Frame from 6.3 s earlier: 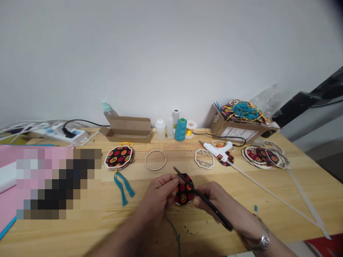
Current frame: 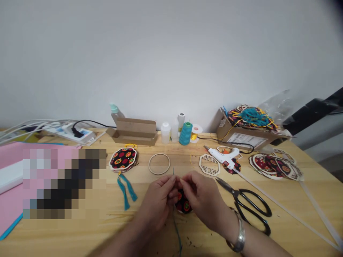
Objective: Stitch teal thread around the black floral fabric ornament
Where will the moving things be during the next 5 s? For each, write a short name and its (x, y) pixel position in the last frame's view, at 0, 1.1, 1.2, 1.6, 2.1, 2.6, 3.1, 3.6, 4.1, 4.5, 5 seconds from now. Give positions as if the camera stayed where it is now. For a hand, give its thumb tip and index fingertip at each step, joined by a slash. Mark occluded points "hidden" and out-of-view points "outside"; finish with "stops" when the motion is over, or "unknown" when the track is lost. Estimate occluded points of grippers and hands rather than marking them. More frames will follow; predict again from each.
teal thread strand: (175, 223) (176, 224) (177, 225) (177, 225) (177, 224) (176, 227) (177, 228) (177, 227) (177, 228) (184, 183) (194, 175)
left hand: (178, 176)/(183, 186) (178, 177)/(182, 182) (178, 176)/(182, 184) (178, 176)/(180, 182) (178, 175)/(181, 181) (183, 179)/(181, 194) (185, 182)/(189, 192) (184, 180)/(187, 191) (185, 184)/(189, 195) (187, 183)/(190, 194) (183, 183)/(187, 190)
right hand: (184, 182)/(182, 186) (182, 203)/(181, 207) (182, 204)/(181, 209) (184, 208)/(182, 213) (181, 193)/(187, 200) (187, 179)/(185, 186) (188, 173)/(188, 182) (185, 180)/(180, 178) (184, 183)/(181, 184) (196, 166)/(192, 171) (211, 158)/(210, 162)

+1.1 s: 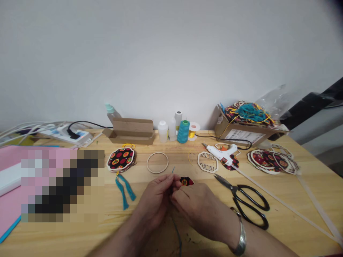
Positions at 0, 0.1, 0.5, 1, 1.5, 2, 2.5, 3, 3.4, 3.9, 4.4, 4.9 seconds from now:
teal thread strand: (174, 221) (175, 222) (175, 223) (174, 222) (173, 224) (175, 225) (175, 225) (175, 225) (181, 181) (191, 173) (182, 173) (178, 202)
left hand: (175, 175)/(180, 180) (176, 174)/(179, 181) (175, 174)/(178, 179) (175, 173)/(178, 179) (180, 177)/(179, 192) (182, 180)/(187, 189) (181, 178)/(185, 189) (183, 181)/(187, 192) (184, 180)/(187, 191) (180, 181)/(184, 188) (183, 180)/(184, 194) (179, 176)/(182, 181)
right hand: (180, 200)/(179, 205) (180, 201)/(179, 206) (183, 205)/(180, 210) (179, 191)/(185, 197) (184, 176)/(182, 184) (185, 171)/(185, 180) (182, 178)/(178, 176) (181, 180)/(179, 181) (193, 164)/(189, 169) (208, 155)/(206, 159) (182, 204)/(180, 210) (182, 247)/(182, 254)

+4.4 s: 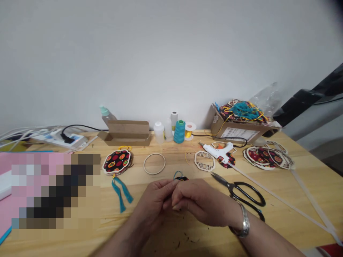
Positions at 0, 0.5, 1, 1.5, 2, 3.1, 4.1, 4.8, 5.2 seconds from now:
teal thread strand: (177, 173) (174, 202) (173, 215) (169, 222) (169, 226) (170, 228) (168, 230) (167, 228) (167, 226)
left hand: (179, 180)/(180, 194) (175, 176)/(179, 181) (176, 177)/(179, 183) (173, 177)/(177, 183) (174, 176)/(176, 188) (179, 179)/(181, 185) (180, 181)/(180, 194) (175, 177)/(181, 184) (177, 178)/(181, 183)
right hand: (178, 204)/(176, 210) (178, 247)/(179, 254) outside (173, 189)/(175, 200) (175, 180)/(171, 178) (178, 173)/(177, 176) (181, 174)/(178, 175) (234, 191)/(230, 185) (240, 196)/(233, 185)

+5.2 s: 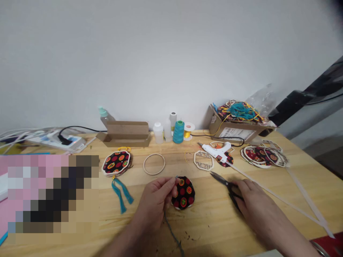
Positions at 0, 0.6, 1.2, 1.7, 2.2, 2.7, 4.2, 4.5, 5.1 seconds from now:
black scissors: (234, 191) (234, 194) (223, 201) (211, 204) (203, 202) (196, 199) (231, 218) (241, 197) (243, 193)
teal thread strand: (168, 225) (167, 224) (167, 223) (167, 223) (167, 224) (168, 226) (166, 217) (167, 220) (168, 221)
left hand: (177, 177)/(181, 183) (176, 177)/(180, 182) (175, 175)/(178, 179) (173, 177)/(174, 176) (175, 177)/(177, 178) (179, 179)/(183, 182) (158, 167)/(170, 173) (154, 167)/(172, 172) (157, 169)/(177, 167)
right hand: (238, 194)/(231, 183) (241, 198)/(235, 184) (211, 207)/(225, 204) (201, 216)/(212, 208) (195, 208)/(205, 205) (189, 199)/(193, 199) (240, 229)/(239, 221) (245, 198)/(248, 201) (176, 189)/(174, 183)

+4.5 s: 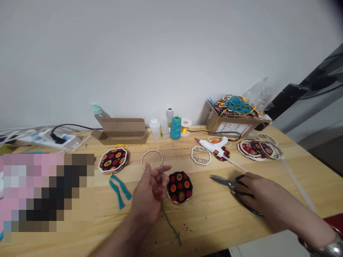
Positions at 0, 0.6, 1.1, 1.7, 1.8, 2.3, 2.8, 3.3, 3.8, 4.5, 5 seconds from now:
black scissors: (237, 189) (241, 178) stops
teal thread strand: (165, 213) (166, 215) (166, 217) (168, 219) (167, 220) (168, 214) (168, 210) (170, 200) (171, 148) (169, 186) (177, 157)
left hand: (151, 163)/(170, 168) (154, 165)/(174, 163) (166, 169)/(178, 165) (181, 178)/(183, 187) (180, 178)/(181, 187) (175, 173)/(176, 180) (173, 169)/(177, 173) (178, 156)/(180, 166) (173, 144)/(173, 152) (173, 157)/(174, 166) (177, 161)/(180, 170)
right hand: (241, 190)/(244, 193) (174, 184)/(171, 178) (172, 176)/(175, 182) (181, 172)/(182, 177) (185, 173)/(185, 177) (196, 198)/(196, 203) (193, 178)/(195, 183) (184, 156)/(186, 161) (188, 129)/(191, 140) (175, 160)/(175, 157) (178, 157)/(177, 160)

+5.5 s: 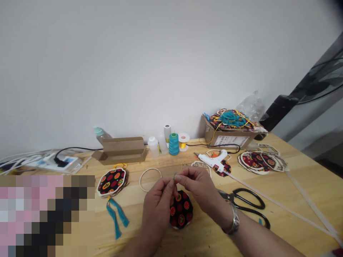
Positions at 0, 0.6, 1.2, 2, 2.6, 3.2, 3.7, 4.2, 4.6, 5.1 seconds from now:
teal thread strand: (175, 178) (175, 179) (179, 181) (175, 186) (173, 196) (170, 177) (168, 178) (166, 177) stops
left hand: (174, 182)/(177, 193) (175, 182)/(177, 192) (180, 186)/(184, 188) (175, 180)/(184, 196) (174, 179)/(175, 182) (171, 177)/(173, 182) (168, 176)/(171, 183) stops
right hand: (176, 177)/(177, 182) (181, 169)/(175, 178) (178, 176)/(180, 181) (178, 185)/(181, 191) (180, 237)/(184, 239) (179, 175)/(181, 186) (185, 139)/(175, 151) (187, 113)/(178, 124) (199, 98)/(187, 107) (266, 28)/(212, 57)

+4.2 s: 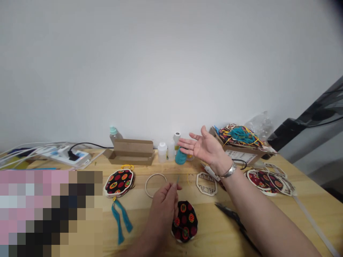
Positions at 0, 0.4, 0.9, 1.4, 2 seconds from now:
teal thread strand: (176, 184) (176, 183) (178, 182) (180, 185) (185, 194)
left hand: (177, 182)/(180, 190) (177, 183)/(179, 191) (178, 184)/(180, 191) (181, 185)/(183, 193) (186, 188)/(189, 201)
right hand: (202, 125)/(191, 134) (216, 112)/(203, 119) (291, 67)/(243, 84) (203, 170)/(198, 168) (190, 191)/(188, 194)

